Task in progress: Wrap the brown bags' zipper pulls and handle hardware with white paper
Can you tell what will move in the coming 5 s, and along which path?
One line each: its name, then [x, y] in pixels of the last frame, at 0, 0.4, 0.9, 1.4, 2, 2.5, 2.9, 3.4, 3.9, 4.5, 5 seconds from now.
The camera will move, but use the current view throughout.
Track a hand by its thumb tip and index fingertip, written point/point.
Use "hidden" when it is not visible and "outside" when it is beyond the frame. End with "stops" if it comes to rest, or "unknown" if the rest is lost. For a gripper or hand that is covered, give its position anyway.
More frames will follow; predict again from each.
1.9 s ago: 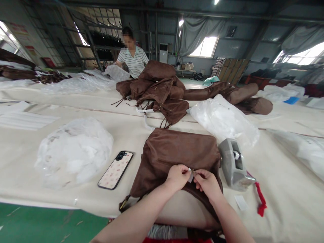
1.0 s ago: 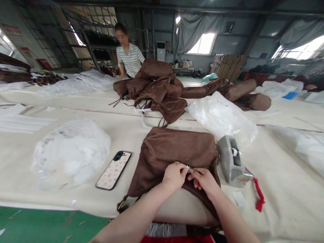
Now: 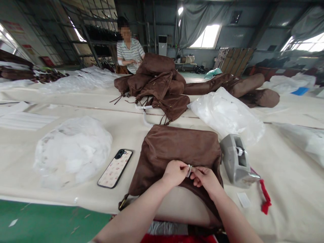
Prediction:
left hand: [188, 167]/[191, 173] [188, 168]/[188, 171] [187, 168]/[189, 171] [191, 176]/[192, 174] [190, 170]/[190, 173] [190, 169]/[189, 172] [190, 170]/[190, 173] [187, 171]/[190, 172] [186, 171]/[188, 165] [189, 172]/[192, 174] [188, 172]/[193, 173]
right hand: [190, 168]/[190, 172] [190, 168]/[189, 172] [190, 168]/[190, 173] [192, 169]/[192, 173] [203, 168]/[201, 172] [253, 171]/[248, 171] [258, 186]/[257, 187] [243, 190]/[241, 189] [192, 169]/[194, 176] [191, 172]/[190, 177] [191, 170]/[192, 176]

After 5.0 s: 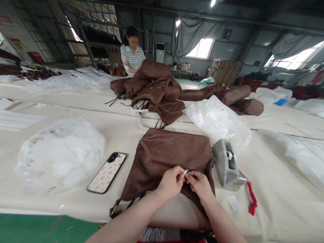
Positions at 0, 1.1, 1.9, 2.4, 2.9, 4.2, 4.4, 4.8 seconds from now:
left hand: [182, 176]/[186, 176] [185, 175]/[187, 174] [183, 174]/[188, 173] [178, 171]/[181, 170] [183, 179]/[187, 173] [187, 169]/[185, 168] [188, 168]/[187, 168] [188, 172]/[187, 171]
right hand: [184, 173]/[185, 179] [189, 174]/[190, 179] [188, 173]/[188, 179] [187, 175]/[188, 180] [186, 175]/[188, 181] [191, 176]/[191, 180] [193, 175]/[191, 178] [194, 171]/[193, 173]

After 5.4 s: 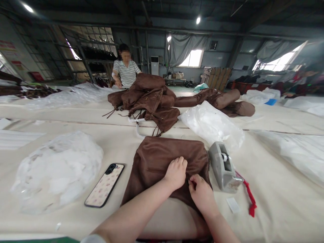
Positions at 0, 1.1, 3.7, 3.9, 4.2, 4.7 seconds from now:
brown handbag: [169, 166] [175, 171] [165, 166] [166, 164] stops
small white paper square: [233, 205] hidden hidden [213, 193] [223, 194] [238, 202]
left hand: [185, 172]/[186, 167] [177, 151]/[177, 153] [180, 223]/[179, 208] unknown
right hand: [193, 182]/[191, 181] [204, 180]/[202, 182] unknown

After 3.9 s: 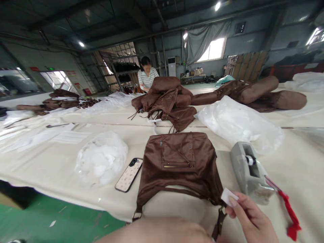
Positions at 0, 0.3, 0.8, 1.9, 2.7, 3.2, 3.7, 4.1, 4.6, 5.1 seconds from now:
brown handbag: [179, 162] [180, 161] [180, 160] [186, 151] [183, 151] [181, 150] stops
small white paper square: [229, 198] [246, 202] [268, 215] stops
long white paper strip: hidden hidden hidden hidden hidden hidden hidden hidden [243, 152] outside
right hand: [231, 201]/[227, 197] [247, 209]/[248, 204] [274, 215]/[282, 212] [220, 213]/[217, 214] unknown

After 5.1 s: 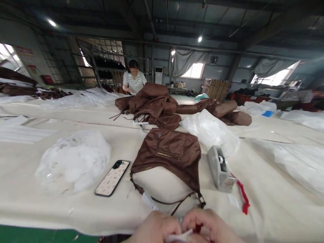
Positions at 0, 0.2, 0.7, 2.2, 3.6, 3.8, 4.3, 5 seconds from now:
brown handbag: [169, 151] [169, 152] [170, 153] [171, 157] stops
long white paper strip: [178, 237] [170, 235] outside [161, 231] [159, 236] [154, 232] [161, 211] [171, 209]
right hand: [189, 235]/[185, 231] [194, 201]/[190, 200] [196, 213]/[187, 203] [195, 220]/[196, 214] [201, 214]/[195, 194] [195, 207]/[187, 199] [195, 211]/[189, 198] [202, 223]/[197, 217]

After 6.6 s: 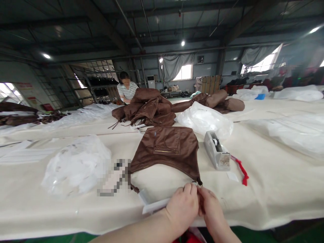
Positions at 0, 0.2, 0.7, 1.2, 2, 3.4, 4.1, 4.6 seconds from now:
long white paper strip: [158, 205] [156, 201] [157, 197] [188, 187] [190, 188] [179, 227] [196, 233] [173, 242]
left hand: [197, 199]/[196, 191] [187, 194]/[192, 186] [189, 190]/[189, 199] [185, 188]/[187, 195] [188, 188]/[192, 198] [188, 195]/[192, 208] [181, 214]/[185, 200] [185, 202]/[184, 214]
right hand: [195, 184]/[196, 199] [193, 184]/[196, 201] [191, 186]/[194, 199] [224, 149]/[222, 153] [196, 178]/[200, 188] [188, 196]/[194, 210] [186, 192]/[189, 213] [185, 206]/[188, 219]

